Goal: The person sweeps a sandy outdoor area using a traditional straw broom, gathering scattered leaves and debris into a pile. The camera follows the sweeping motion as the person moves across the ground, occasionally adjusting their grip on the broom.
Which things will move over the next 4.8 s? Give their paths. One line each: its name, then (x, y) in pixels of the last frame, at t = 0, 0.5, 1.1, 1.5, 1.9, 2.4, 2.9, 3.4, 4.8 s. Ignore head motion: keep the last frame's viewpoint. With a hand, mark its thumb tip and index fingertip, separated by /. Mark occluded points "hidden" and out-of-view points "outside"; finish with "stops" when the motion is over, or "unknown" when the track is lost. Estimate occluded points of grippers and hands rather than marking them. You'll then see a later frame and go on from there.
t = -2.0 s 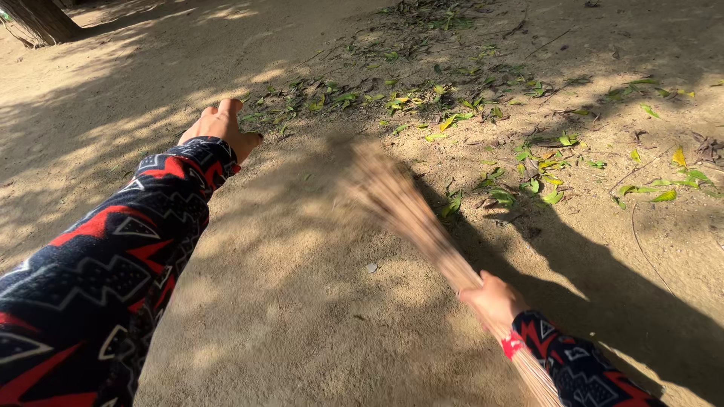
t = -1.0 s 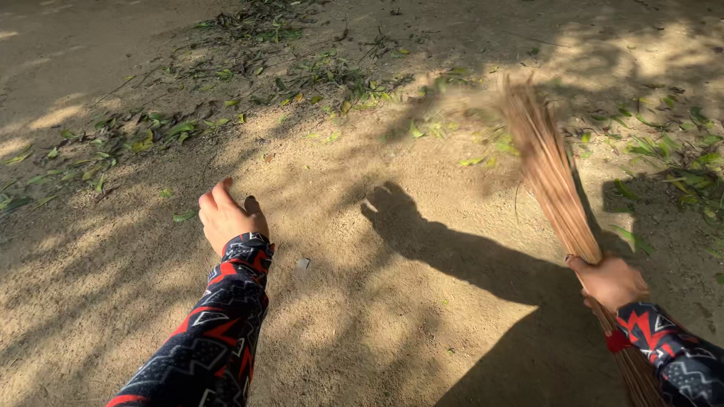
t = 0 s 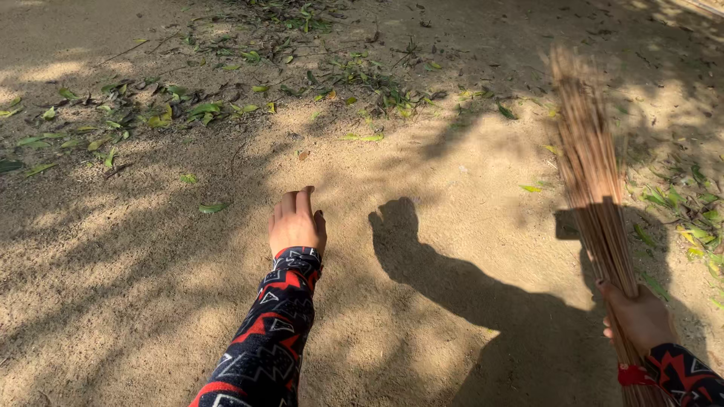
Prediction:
straw broom with red band: (602, 226) (293, 390) (416, 180) (143, 353) (213, 247) (235, 264) (453, 142) (441, 188) (76, 142)
left hand: (320, 216)/(310, 186) (453, 196)/(449, 156) (135, 237)/(106, 214) (67, 217)/(30, 182) (88, 193)/(44, 168) (161, 159)/(130, 152) (210, 144)/(189, 136) (263, 146)/(246, 137) (121, 214)/(88, 207)
right hand: (603, 286)/(612, 300) (418, 375)/(415, 345) (425, 223)/(440, 227) (250, 323)/(260, 293) (261, 275)/(273, 267) (300, 281)/(309, 270) (453, 178)/(464, 188) (449, 224)/(466, 227) (171, 97)/(180, 97)

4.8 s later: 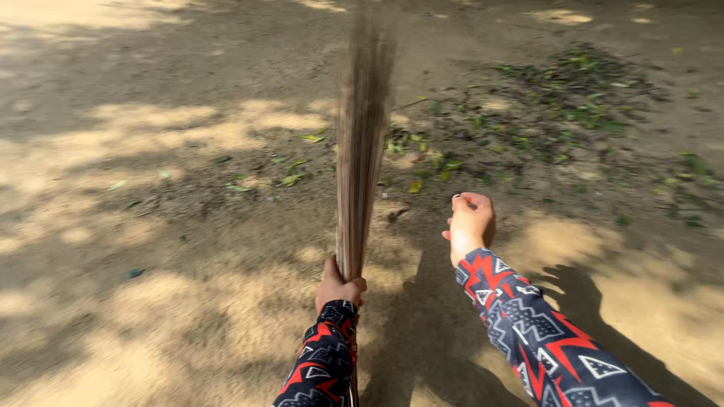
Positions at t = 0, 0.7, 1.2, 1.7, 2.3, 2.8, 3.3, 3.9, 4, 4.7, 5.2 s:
straw broom with red band: (355, 203) (337, 257) (94, 330) (181, 386) (126, 349) (347, 237) (335, 246) (273, 181) (233, 216) (439, 172) (352, 170)
left hand: (358, 285)/(335, 259) (290, 365)/(277, 322) outside outside (168, 382)/(137, 382) (311, 335)/(305, 293) (318, 335)/(306, 294) (282, 259)/(251, 240) (266, 266)/(237, 262) (396, 245)/(392, 207) (350, 214)/(333, 197)
right hand: (451, 196)/(457, 195) (344, 210)/(339, 201) (350, 219)/(344, 210) (282, 234)/(275, 223) (324, 209)/(318, 198) (368, 185)/(362, 173) (410, 179)/(402, 170) (454, 154)/(448, 145) (467, 164)/(461, 155) (516, 161)/(511, 154) (538, 206)/(535, 196)

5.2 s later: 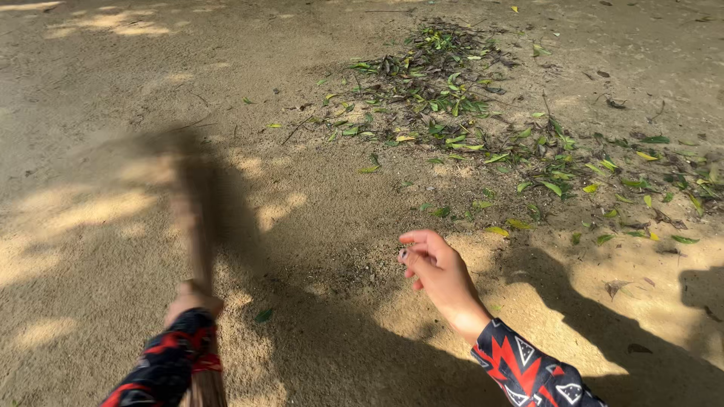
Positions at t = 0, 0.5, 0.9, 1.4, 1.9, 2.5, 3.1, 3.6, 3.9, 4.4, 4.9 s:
straw broom with red band: (200, 251) (447, 201) (433, 232) (451, 262) (413, 290) (486, 342) outside (482, 369) (493, 283) (501, 319) (518, 312)
left hand: (213, 308)/(186, 294) (412, 224)/(416, 236) (339, 187)/(341, 177) (276, 136)/(289, 116) (356, 81)/(347, 53) (334, 137)/(330, 120) (432, 147)/(429, 133) (329, 103)/(330, 92) (286, 120)/(283, 111) (310, 113)/(309, 104) (300, 109)/(300, 101)
right hand: (406, 260)/(402, 244) (428, 228)/(436, 222) (479, 317)/(495, 270) (529, 316)/(537, 310) (492, 337)/(489, 303) (602, 403)/(595, 360) outside outside/(567, 369) (556, 356)/(564, 330) (583, 367)/(581, 332) (616, 355)/(606, 318)

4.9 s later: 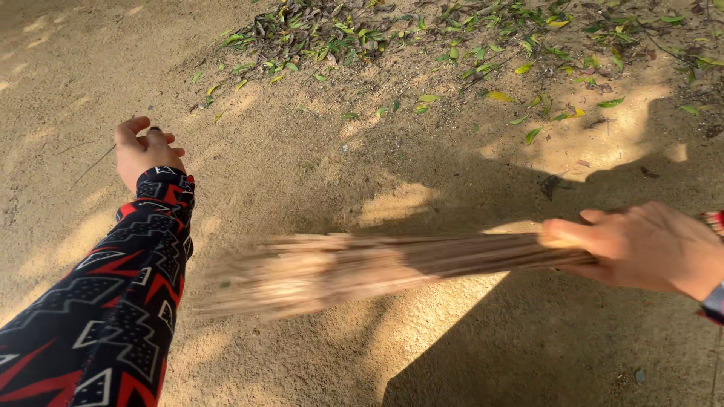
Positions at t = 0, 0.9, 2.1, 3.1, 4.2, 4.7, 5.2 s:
straw broom with red band: (455, 258) (481, 197) (692, 175) (553, 121) (366, 90) (259, 168) (421, 79)
left hand: (151, 135)/(148, 125) (185, 134)/(180, 125) (340, 114)/(334, 104) (294, 151)/(279, 140) (120, 224)/(98, 214) (72, 167)/(32, 161) (224, 119)/(207, 115)
right hand: (553, 267)/(537, 232) (531, 242)/(547, 226) (694, 231)/(716, 241) (556, 168)/(572, 177) (377, 122)/(388, 127) (294, 177)/(307, 169) (433, 116)/(447, 122)

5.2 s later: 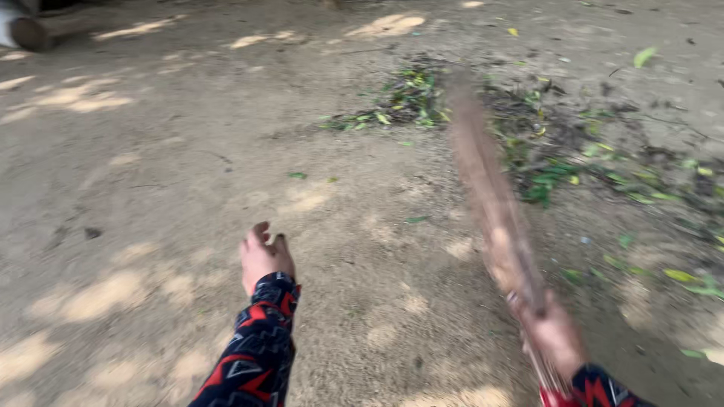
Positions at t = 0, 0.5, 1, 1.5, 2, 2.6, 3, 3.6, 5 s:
straw broom with red band: (509, 249) outside (500, 311) (692, 277) (516, 173) (230, 199) (22, 346) (267, 135) (388, 150)
left hand: (281, 235)/(266, 223) (470, 185)/(461, 168) (430, 170)/(423, 148) (390, 184)/(381, 168) (546, 208)/(523, 204) (260, 245)/(235, 241) (100, 371)/(75, 392) (245, 229)/(222, 205) (378, 176)/(372, 184)
right hand: (514, 301)/(527, 307) outside (551, 398)/(574, 377) (683, 332)/(694, 358) (571, 181)/(562, 199) (380, 179)/(381, 179) (266, 165)/(265, 163) (211, 118)/(207, 116) (422, 130)/(426, 128)

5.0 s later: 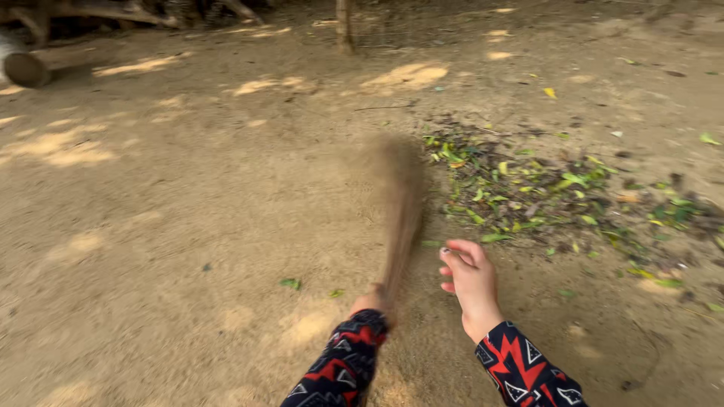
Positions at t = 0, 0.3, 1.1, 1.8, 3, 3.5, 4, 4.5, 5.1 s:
straw broom with red band: (398, 249) (512, 235) (479, 334) outside (492, 387) outside (646, 338) (608, 248) (601, 231)
left hand: (385, 284)/(376, 289) (494, 272)/(483, 261) (438, 237)/(448, 216) (358, 184)/(362, 162) (359, 163)/(356, 149) (469, 166)/(463, 154) (483, 149)/(480, 136) (547, 178)/(541, 168) (434, 188)/(431, 174)
right hand: (446, 253)/(450, 246) (491, 260)/(489, 261) (506, 405)/(528, 368) outside outside outside outside (646, 329)/(687, 328) (599, 278)/(632, 294)

